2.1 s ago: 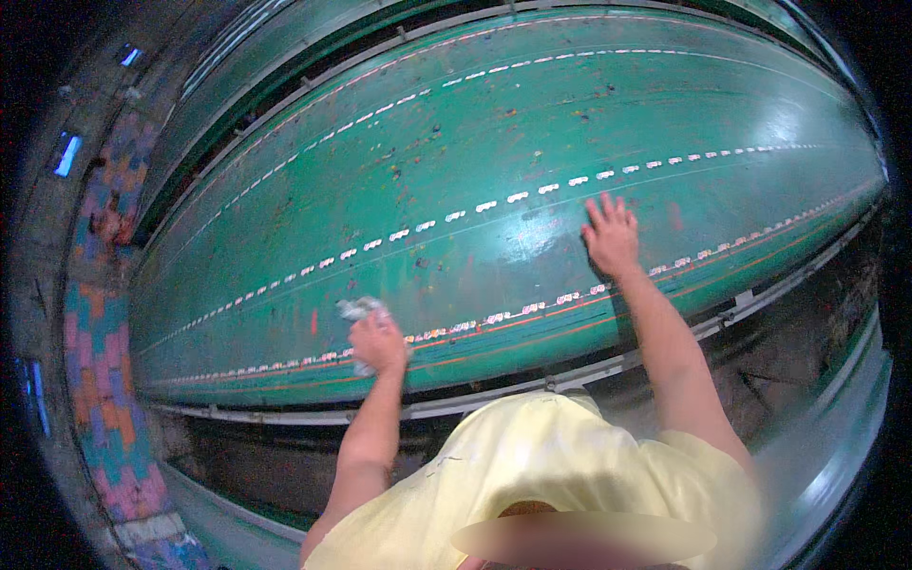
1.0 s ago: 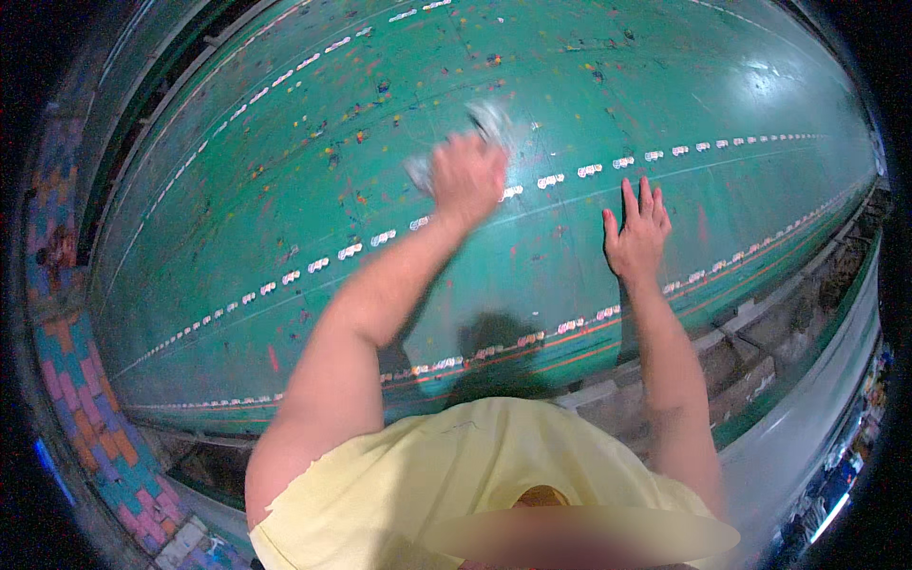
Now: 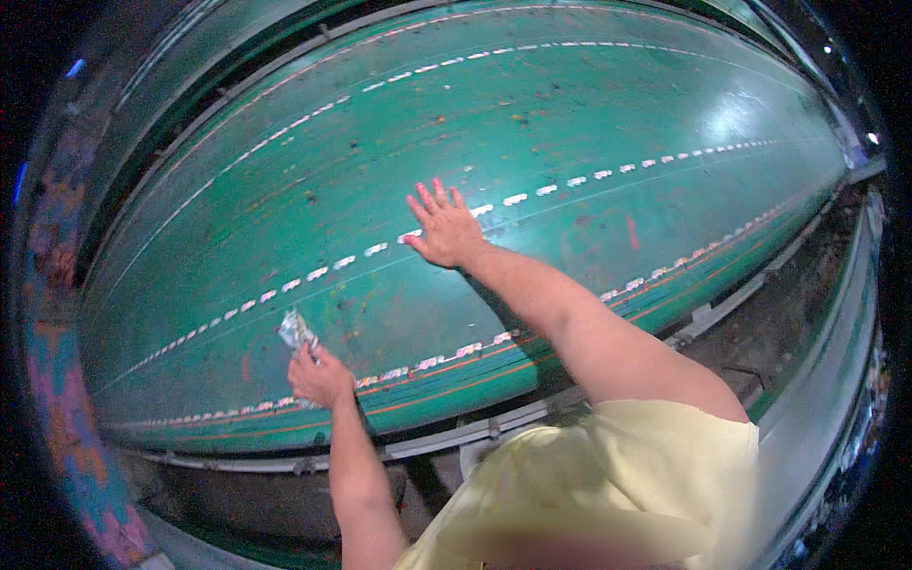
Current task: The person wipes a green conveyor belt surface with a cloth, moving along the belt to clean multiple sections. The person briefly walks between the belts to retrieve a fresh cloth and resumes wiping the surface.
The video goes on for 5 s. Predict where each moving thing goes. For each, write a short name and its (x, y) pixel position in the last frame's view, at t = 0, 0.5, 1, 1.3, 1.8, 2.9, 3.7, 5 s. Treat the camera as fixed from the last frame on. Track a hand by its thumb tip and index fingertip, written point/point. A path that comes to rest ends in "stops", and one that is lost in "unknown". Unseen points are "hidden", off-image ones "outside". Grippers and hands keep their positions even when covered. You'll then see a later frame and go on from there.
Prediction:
crumpled gray-white cloth: (301, 342) (292, 335) (296, 331) (409, 285) (607, 210) (755, 179) (756, 164) (802, 148)
left hand: (319, 350)/(305, 347) (305, 343)/(293, 340) (320, 333)/(302, 322) (416, 282)/(395, 270) (622, 222)/(608, 204) (760, 198)/(758, 184) (759, 167)/(753, 160) (803, 150)/(800, 144)
right hand: (406, 238)/(411, 197) (441, 302)/(436, 259) (608, 316)/(610, 290) (754, 323)/(764, 310) (789, 386)/(798, 380) (814, 305)/(817, 295) (845, 270)/(848, 264) (860, 233)/(862, 229)

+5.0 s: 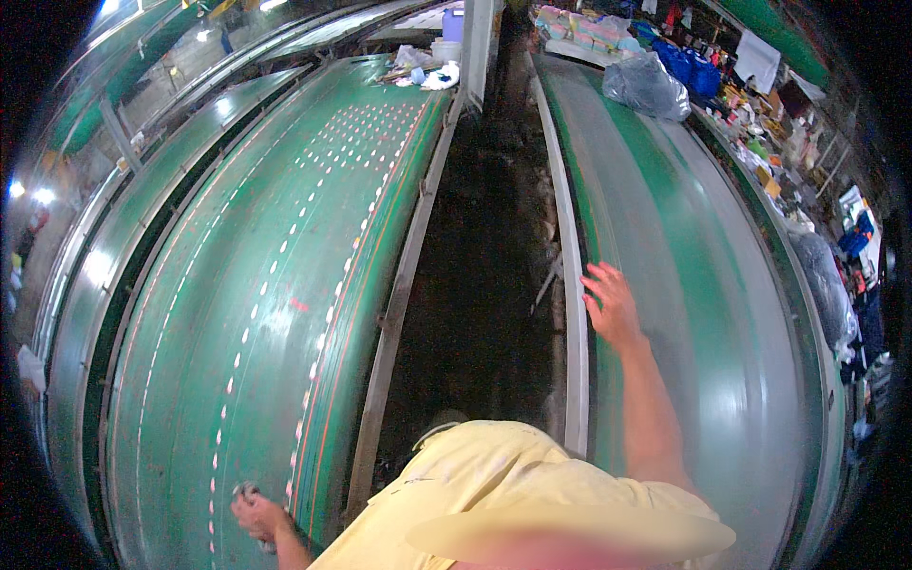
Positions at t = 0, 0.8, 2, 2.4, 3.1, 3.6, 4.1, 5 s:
crumpled gray-white cloth: (248, 500) (355, 199) hidden (405, 106) (460, 104) hidden hidden hidden
left hand: (251, 494)/(241, 493) (364, 193)/(355, 194) (363, 150)/(351, 158) (401, 102)/(396, 106) (457, 101)/(460, 105) (446, 85)/(448, 88) (441, 85)/(442, 88) (468, 80)/(469, 82)
right hand: (588, 298)/(585, 278) (587, 134)/(586, 125) (499, 108)/(496, 110) (487, 107)/(487, 108) (490, 110)/(485, 113) (499, 101)/(498, 105) (509, 76)/(508, 78) (500, 82)/(501, 85)

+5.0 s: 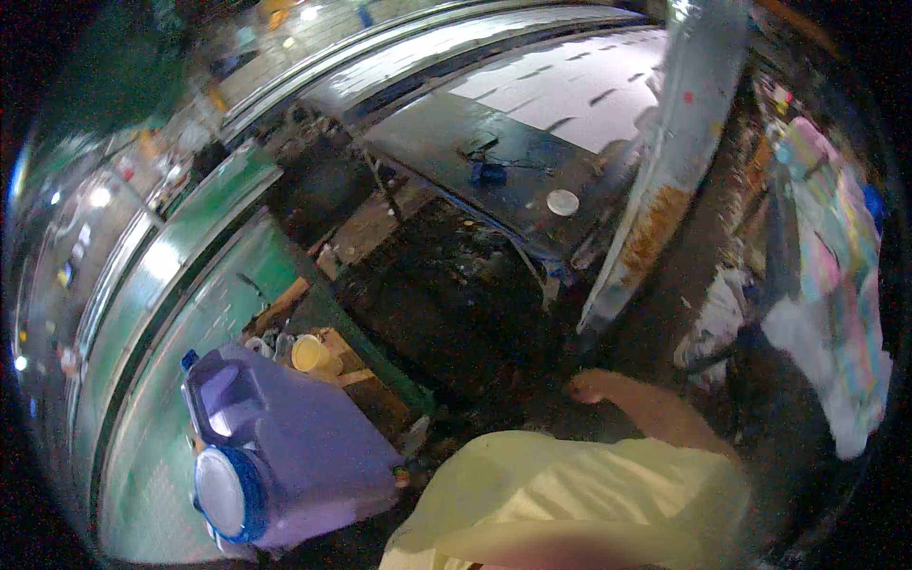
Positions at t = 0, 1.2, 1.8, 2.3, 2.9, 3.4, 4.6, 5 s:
crumpled gray-white cloth: hidden hidden hidden hidden hidden (668, 182) (722, 93) (717, 81)
left hand: (317, 518)/(314, 523) (449, 410)/(442, 413) (584, 335)/(576, 336) (616, 293)/(608, 294) (643, 231)/(636, 233) (671, 179)/(664, 180) (722, 92)/(722, 92) (717, 79)/(717, 80)
right hand: (567, 395)/(568, 400) (632, 349)/(630, 339) (695, 317)/(690, 313) (695, 245)/(689, 241) (720, 218)/(715, 217) (727, 157)/(723, 156) (733, 124)/(732, 125) (733, 112)/(732, 112)

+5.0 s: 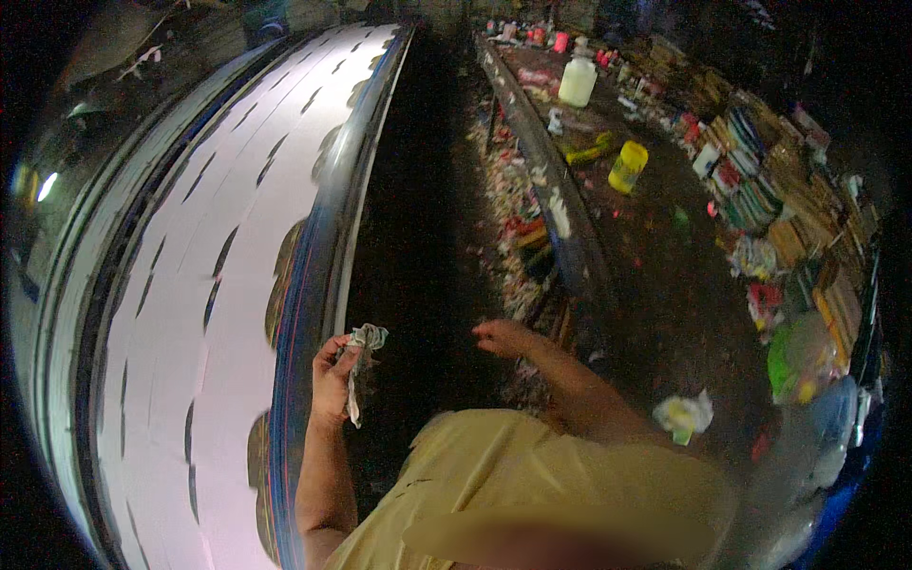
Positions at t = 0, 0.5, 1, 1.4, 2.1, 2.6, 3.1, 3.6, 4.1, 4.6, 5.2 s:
crumpled gray-white cloth: (362, 353) (420, 149) (380, 110) (413, 67) (405, 47) (427, 20) (463, 11) (473, 13) (483, 15) (492, 18) (491, 23)
left hand: (358, 348)/(358, 340) (415, 143)/(417, 141) (376, 100)/(376, 103) (412, 63)/(412, 64) (403, 42)/(403, 44) (429, 22)/(428, 19) (463, 12)/(466, 8) (480, 29)/(486, 29) (483, 36)/(489, 36) (494, 12)/(499, 15) (491, 19)/(494, 20)
right hand: (477, 341)/(472, 326) (481, 206)/(480, 202) (449, 120)/(445, 114) (460, 78)/(459, 66) (447, 48)/(446, 42) (457, 45)/(456, 43) (455, 41)/(455, 38) (464, 38)/(468, 34) (464, 29)/(468, 25) (494, 17)/(497, 19) (492, 24)/(495, 28)

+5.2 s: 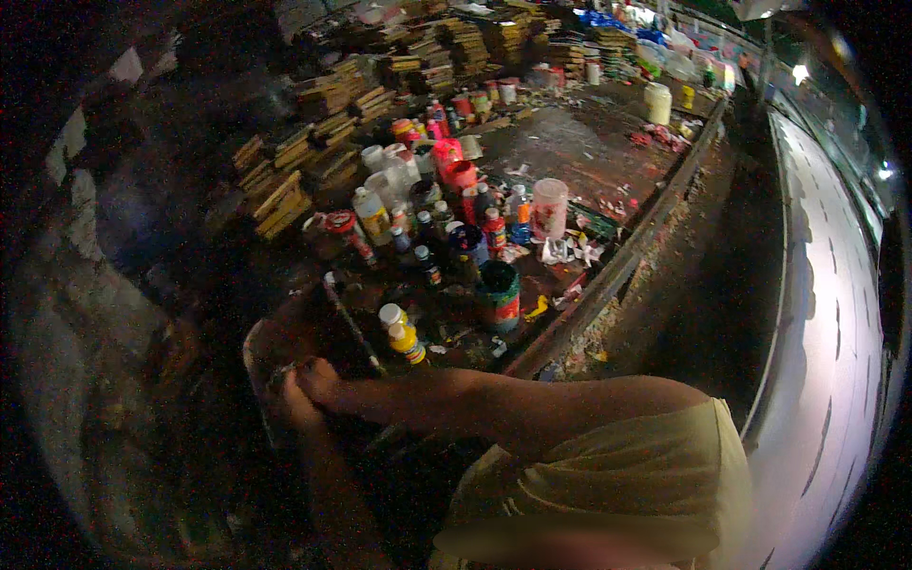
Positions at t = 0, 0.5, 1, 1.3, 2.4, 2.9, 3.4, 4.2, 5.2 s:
crumpled gray-white cloth: (285, 379) (247, 359) (425, 171) (580, 137) (683, 201) (696, 175) (756, 145) (764, 136) (760, 118)
left hand: (283, 366)/(267, 370) (223, 352)/(226, 350) (403, 135)/(403, 143) (573, 110)/(574, 114) (684, 208)/(684, 199) (703, 183)/(697, 173) (757, 138)/(751, 136) (742, 117)/(740, 119) (733, 102)/(732, 102)
right hand: (290, 376)/(299, 372) (390, 393)/(363, 373) (662, 274)/(654, 255) (728, 284)/(727, 268) (768, 201)/(766, 196) (752, 162)/(749, 159) (763, 142)/(756, 141) (768, 134)/(765, 133) (761, 117)/(761, 117)

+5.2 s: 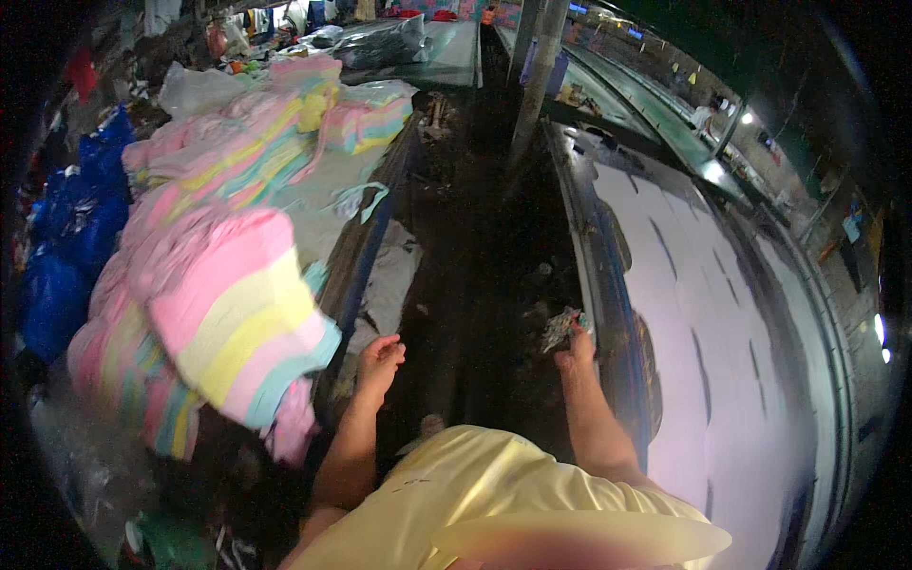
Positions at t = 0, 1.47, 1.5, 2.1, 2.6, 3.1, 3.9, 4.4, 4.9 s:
crumpled gray-white cloth: (563, 329) (512, 112) (509, 112) (504, 88) (511, 91) (506, 87) (501, 79) (504, 72) (495, 68)
left hand: (404, 345)/(401, 336) (460, 109)/(458, 109) (460, 109)/(458, 109) (453, 103)/(456, 103) (463, 88)/(459, 85) (454, 91)/(450, 88) (459, 93)/(452, 89) (456, 97)/(450, 90) (456, 94)/(443, 92)
right hand: (573, 319)/(573, 312) (513, 103)/(511, 105) (515, 104)/(513, 106) (508, 82)/(510, 90) (514, 84)/(516, 90) (507, 82)/(507, 86) (503, 75)/(502, 79) (502, 64)/(501, 66) (496, 61)/(496, 63)

